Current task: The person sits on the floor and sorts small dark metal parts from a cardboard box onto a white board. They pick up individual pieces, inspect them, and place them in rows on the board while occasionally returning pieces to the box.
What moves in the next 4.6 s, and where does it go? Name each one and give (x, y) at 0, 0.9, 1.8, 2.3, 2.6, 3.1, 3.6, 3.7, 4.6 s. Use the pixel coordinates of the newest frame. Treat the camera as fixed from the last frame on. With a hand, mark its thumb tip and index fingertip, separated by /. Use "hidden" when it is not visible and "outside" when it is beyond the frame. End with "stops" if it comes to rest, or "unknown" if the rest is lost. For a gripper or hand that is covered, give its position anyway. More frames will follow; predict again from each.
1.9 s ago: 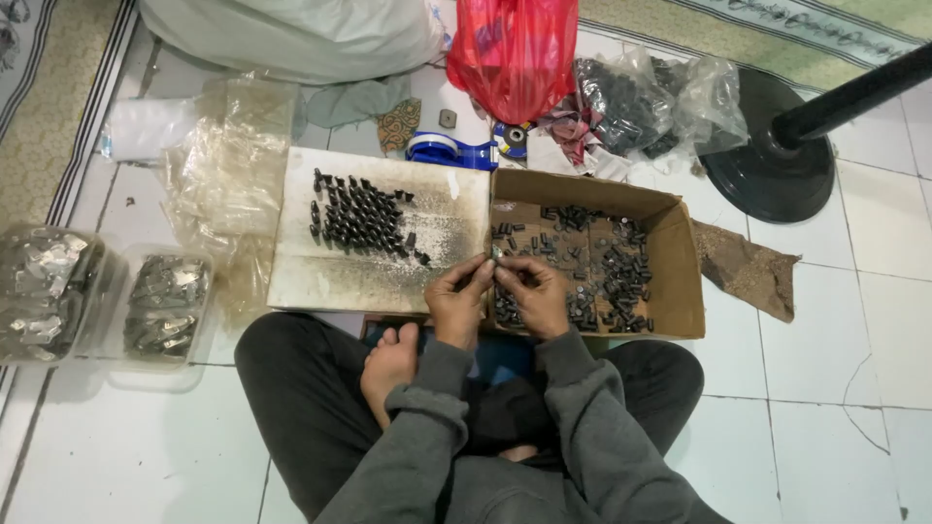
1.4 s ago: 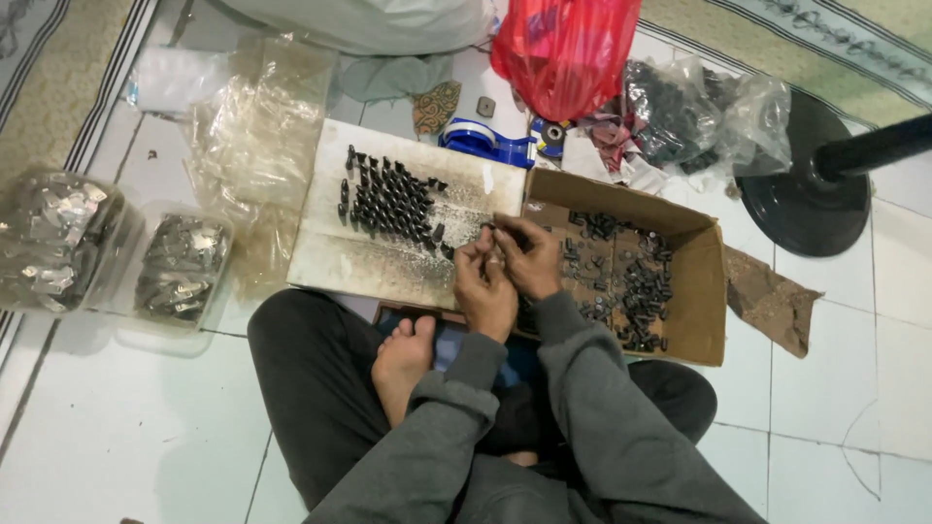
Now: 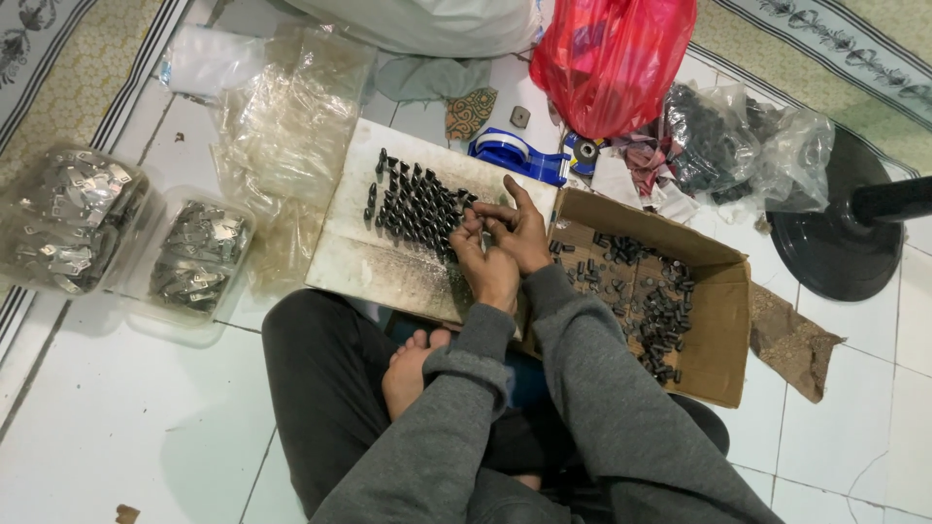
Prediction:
small dark metal part: hidden hidden hidden (579, 296) (593, 289) (584, 283) (554, 281) stops
left hand: (496, 249)/(481, 219) (513, 249)/(507, 230) (562, 288)/(561, 268) (562, 292)/(557, 292) (595, 292)/(602, 273) (570, 284)/(568, 276) (542, 286)/(540, 272) (543, 289)/(540, 276) (553, 292)/(546, 277)
right hand: (490, 222)/(509, 176) (525, 225)/(533, 188) (568, 297)/(566, 291) (583, 294)/(585, 291) (596, 289)/(597, 282) (602, 294)/(603, 286) (567, 290)/(571, 282) stops

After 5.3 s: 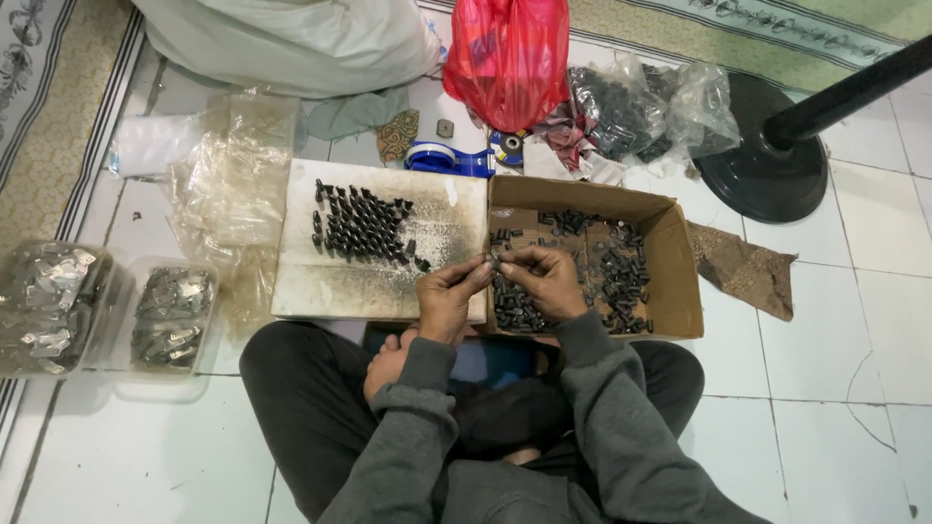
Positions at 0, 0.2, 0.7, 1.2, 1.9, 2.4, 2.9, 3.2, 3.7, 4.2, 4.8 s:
small dark metal part: (494, 259) (496, 259) (493, 259) (445, 235) (406, 222) (407, 223) hidden hidden hidden hidden hidden
left hand: (491, 267)/(482, 255) (492, 267)/(485, 256) (488, 268)/(483, 257) (442, 263)/(442, 249) (425, 251)/(421, 236) (432, 258)/(426, 239) (492, 269)/(493, 264) (521, 277)/(513, 258) (514, 267)/(513, 263) (521, 289)/(508, 276) (532, 266)/(527, 261)
right hand: (501, 264)/(500, 255) (505, 260)/(502, 254) (499, 263)/(498, 259) (456, 234)/(456, 226) (430, 225)/(431, 205) (429, 230)/(428, 215) (551, 240)/(556, 232) (536, 284)/(536, 279) (528, 282)/(527, 278) (538, 281)/(541, 286) (532, 282)/(531, 272)

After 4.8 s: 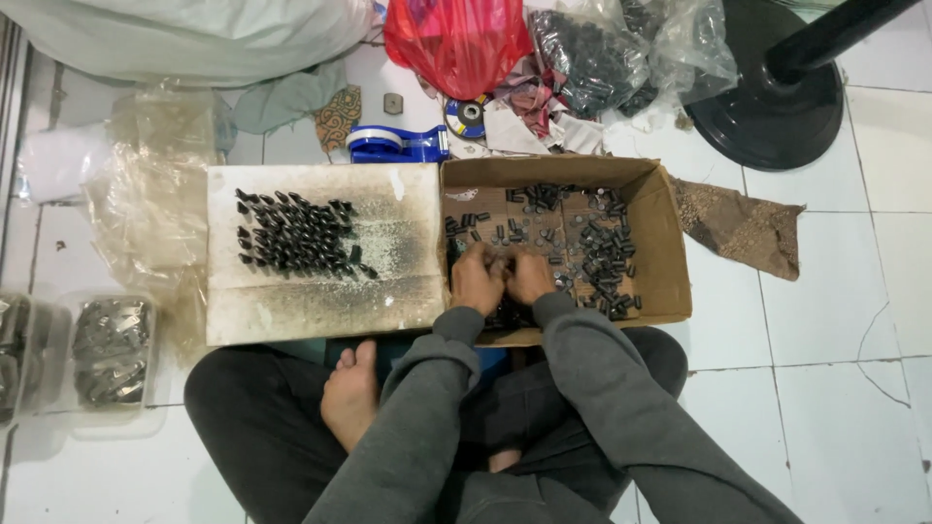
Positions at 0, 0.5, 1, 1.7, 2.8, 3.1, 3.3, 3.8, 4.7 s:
small dark metal part: (504, 262) (465, 253) (447, 256) (449, 256) (368, 224) stops
left hand: (497, 260)/(492, 254) (449, 255)/(449, 248) (438, 261)/(431, 251) (437, 265)/(435, 254) (371, 282)/(366, 268) (380, 286)/(373, 271) (416, 280)/(414, 267) (492, 283)/(486, 254) (500, 242)/(498, 234)
right hand: (505, 271)/(504, 259) (477, 255)/(482, 246) (455, 261)/(455, 252) (455, 266)/(451, 253) (376, 242)/(367, 231) (397, 229)/(390, 219) (459, 211)/(456, 200) (527, 267)/(525, 263) (535, 240)/(540, 237)

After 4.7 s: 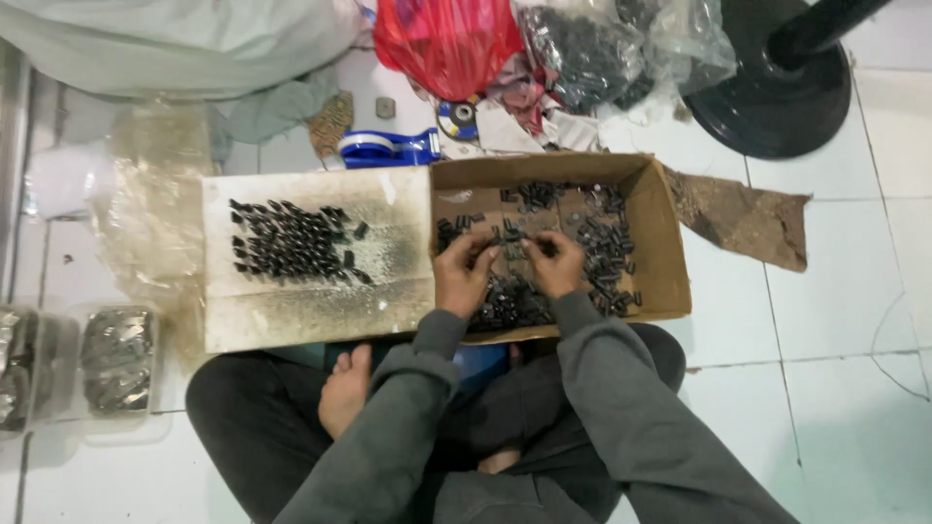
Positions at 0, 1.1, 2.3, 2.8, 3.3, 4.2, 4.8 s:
small dark metal part: (526, 240) (448, 293) (398, 270) (329, 252) (327, 252) hidden hidden
left hand: (489, 244)/(488, 237) (444, 301)/(444, 290) (385, 290)/(380, 272) (358, 300)/(348, 276) (360, 289)/(345, 260) (476, 301)/(463, 271) (474, 262)/(468, 255)
right hand: (528, 240)/(533, 237) (460, 291)/(453, 287) (409, 265)/(409, 257) (360, 248)/(349, 238) (358, 251)/(346, 250) (531, 258)/(531, 251) (529, 259)/(530, 252)

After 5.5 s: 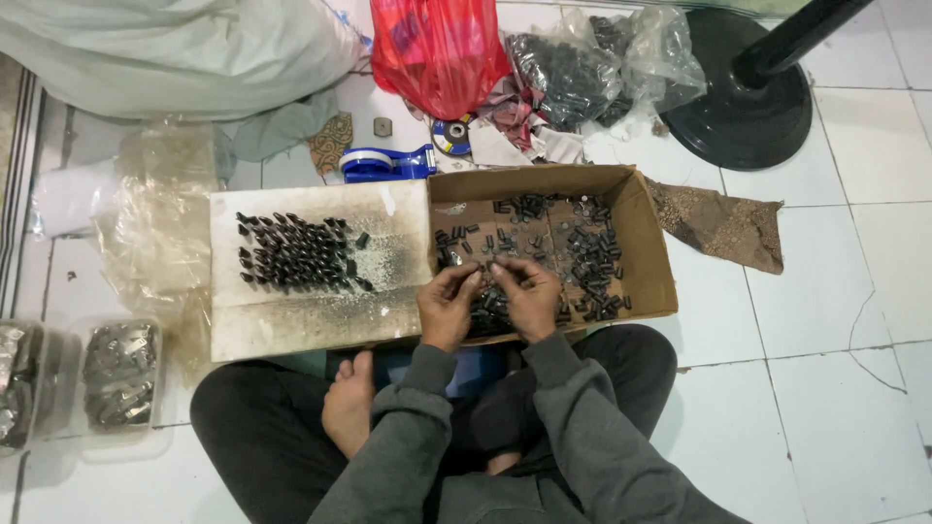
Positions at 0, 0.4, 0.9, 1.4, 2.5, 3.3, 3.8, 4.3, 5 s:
small dark metal part: (486, 266) (466, 274) (459, 288) (434, 274) (340, 254) hidden hidden hidden hidden
small dark metal part: hidden hidden hidden hidden hidden hidden hidden (531, 259) (479, 263)
left hand: (477, 275)/(476, 264) (456, 277)/(458, 268) (451, 288)/(455, 277) (419, 281)/(414, 275) (375, 284)/(373, 276) (481, 306)/(479, 282) (468, 285)/(461, 277) (470, 277)/(465, 266) (471, 268)/(470, 261)
right hand: (494, 265)/(498, 258) (473, 273)/(474, 267) (465, 289)/(464, 284) (446, 275)/(443, 267) (368, 257)/(362, 245) (526, 267)/(527, 259) (541, 262)/(538, 256) (536, 260)/(536, 254) (488, 261)/(488, 254)

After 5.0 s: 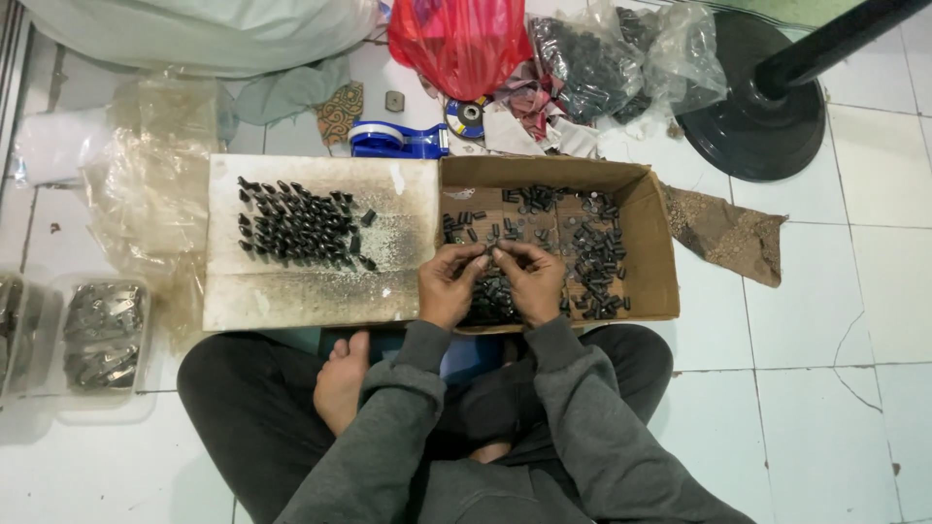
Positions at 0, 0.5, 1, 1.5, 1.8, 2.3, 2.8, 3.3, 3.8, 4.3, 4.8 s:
small dark metal part: (489, 250) (480, 265) (472, 259) (398, 252) (351, 246) (350, 244) (352, 246) hidden hidden hidden hidden
left hand: (482, 256)/(481, 248) (471, 262)/(473, 256) (462, 262)/(467, 252) (393, 280)/(397, 269) (363, 288)/(366, 270) (375, 270)/(370, 251) (375, 272)/(375, 252) (401, 281)/(397, 260) (482, 286)/(475, 262) (488, 263)/(471, 274) (474, 272)/(470, 261)
right hand: (499, 250)/(500, 242) (488, 267)/(484, 262) (480, 262)/(476, 255) (409, 249)/(407, 241) (387, 242)/(379, 229) (379, 240)/(377, 226) (370, 245)/(367, 231) (420, 238)/(420, 224) (528, 272)/(530, 264) (515, 268)/(512, 262) (504, 271)/(499, 264)

